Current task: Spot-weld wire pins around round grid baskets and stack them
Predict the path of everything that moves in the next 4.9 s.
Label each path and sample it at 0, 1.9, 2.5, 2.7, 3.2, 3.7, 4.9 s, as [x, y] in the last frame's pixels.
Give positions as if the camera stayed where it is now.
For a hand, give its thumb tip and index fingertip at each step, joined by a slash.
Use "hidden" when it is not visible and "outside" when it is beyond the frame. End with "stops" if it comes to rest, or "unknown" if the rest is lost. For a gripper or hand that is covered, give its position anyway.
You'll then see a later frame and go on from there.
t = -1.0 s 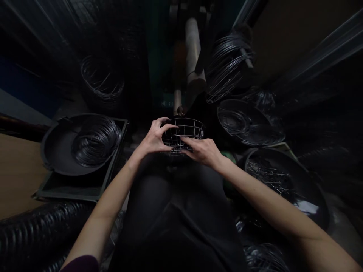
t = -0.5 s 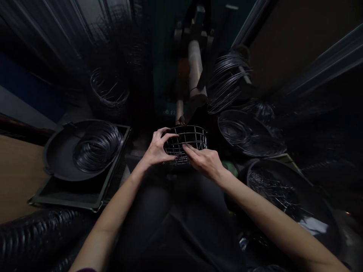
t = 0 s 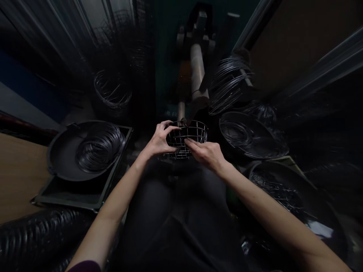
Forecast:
round wire grid basket: [185, 140] [176, 134] [181, 141] [182, 143] [184, 143] [184, 139] [179, 130]
short wire pin: hidden hidden [190, 149] [185, 146] [187, 136] [188, 130] hidden
left hand: [175, 148]/[179, 130] [165, 142]/[151, 116] [175, 150]/[175, 132] [175, 151]/[176, 134] [177, 151]/[178, 134] [179, 146]/[180, 128] [170, 138]/[162, 111]
right hand: [192, 147]/[184, 141] [261, 199]/[265, 205] [190, 154]/[190, 155] [185, 146]/[185, 144] [188, 150]/[183, 141] [189, 144]/[184, 136] [252, 173]/[250, 176]

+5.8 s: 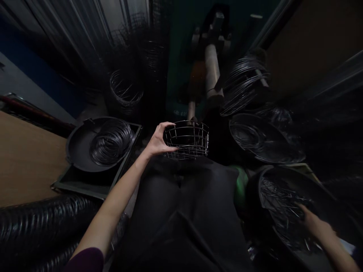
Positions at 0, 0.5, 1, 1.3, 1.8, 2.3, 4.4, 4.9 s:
round wire grid basket: [186, 141] [197, 144] [195, 140] [195, 136] [193, 137] [192, 129] [92, 247] [86, 256]
short wire pin: hidden [199, 142] [198, 134] [197, 129] hidden hidden hidden hidden
left hand: [178, 147]/[173, 125] [186, 152]/[191, 136] [186, 148]/[191, 130] [186, 143]/[190, 126] [188, 139]/[189, 122] [188, 127]/[189, 111] [93, 228]/[95, 226] [111, 250]/[112, 257]

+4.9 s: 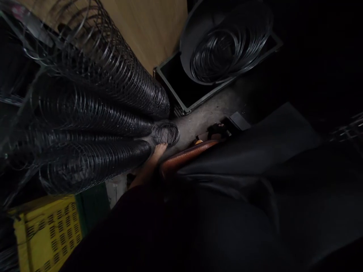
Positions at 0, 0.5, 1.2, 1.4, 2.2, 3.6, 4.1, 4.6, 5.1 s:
round wire grid basket: [164, 133] hidden hidden hidden hidden [182, 133] [182, 133] [182, 133] hidden
round wire grid basket: hidden [304, 161] outside outside outside outside outside outside outside
thin wire ring: hidden hidden hidden hidden hidden hidden [240, 37] outside [348, 169]
left hand: [172, 143]/[169, 146] [238, 115]/[235, 112] outside outside outside [243, 49]/[235, 45] [231, 48]/[227, 48] outside outside

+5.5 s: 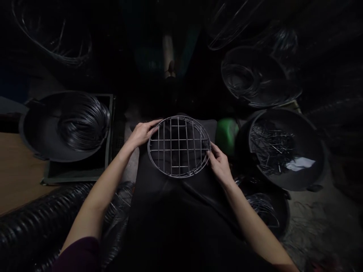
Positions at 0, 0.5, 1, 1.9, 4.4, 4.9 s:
round wire grid basket: [179, 147] [183, 147] [181, 144] [179, 145] [182, 149] [182, 155]
left hand: [161, 127]/[162, 121] [159, 129]/[162, 123] [156, 127]/[159, 123] [161, 127]/[163, 120] [163, 129]/[158, 124] [168, 132]/[167, 117]
right hand: [207, 149]/[205, 140] [203, 162]/[205, 154] [191, 172]/[202, 157] [203, 155]/[204, 143] unknown

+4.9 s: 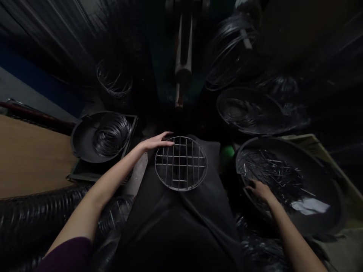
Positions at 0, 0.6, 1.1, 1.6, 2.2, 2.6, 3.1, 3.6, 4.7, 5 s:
round wire grid basket: [181, 163] [182, 147] [183, 145] [182, 125] [181, 116] [179, 119] [177, 113] [177, 113] [173, 125] [182, 129]
short wire pin: hidden hidden [184, 148] [181, 121] [181, 111] hidden hidden hidden hidden hidden
left hand: [171, 143]/[173, 133] [176, 159]/[174, 134] [176, 154]/[176, 130] [172, 136]/[173, 115] [172, 127]/[174, 107] [173, 125]/[173, 105] [173, 116]/[173, 96] [166, 120]/[157, 99] [168, 136]/[163, 113] [176, 139]/[179, 122]
right hand: [242, 178]/[246, 177] [257, 182]/[257, 179] [183, 152]/[182, 149] [182, 135]/[177, 130] [182, 124]/[177, 120] [186, 121]/[185, 118] [188, 109]/[193, 112] [251, 154]/[248, 155] unknown

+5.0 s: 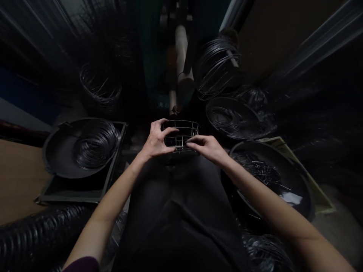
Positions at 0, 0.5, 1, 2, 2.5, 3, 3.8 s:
round wire grid basket: [180, 137] [178, 131] [177, 127] [174, 122] [172, 118] [164, 125] [174, 132]
short wire pin: [185, 141] [178, 127] [178, 120] hidden hidden hidden hidden
left hand: [175, 147]/[177, 130] [172, 141]/[172, 123] [172, 135]/[171, 117] [171, 119]/[168, 102] [159, 131]/[147, 110] [156, 135]/[146, 114] [169, 142]/[168, 123]
right hand: [186, 145]/[185, 144] [181, 138]/[176, 133] [180, 131]/[176, 127] [182, 114]/[184, 112] unknown

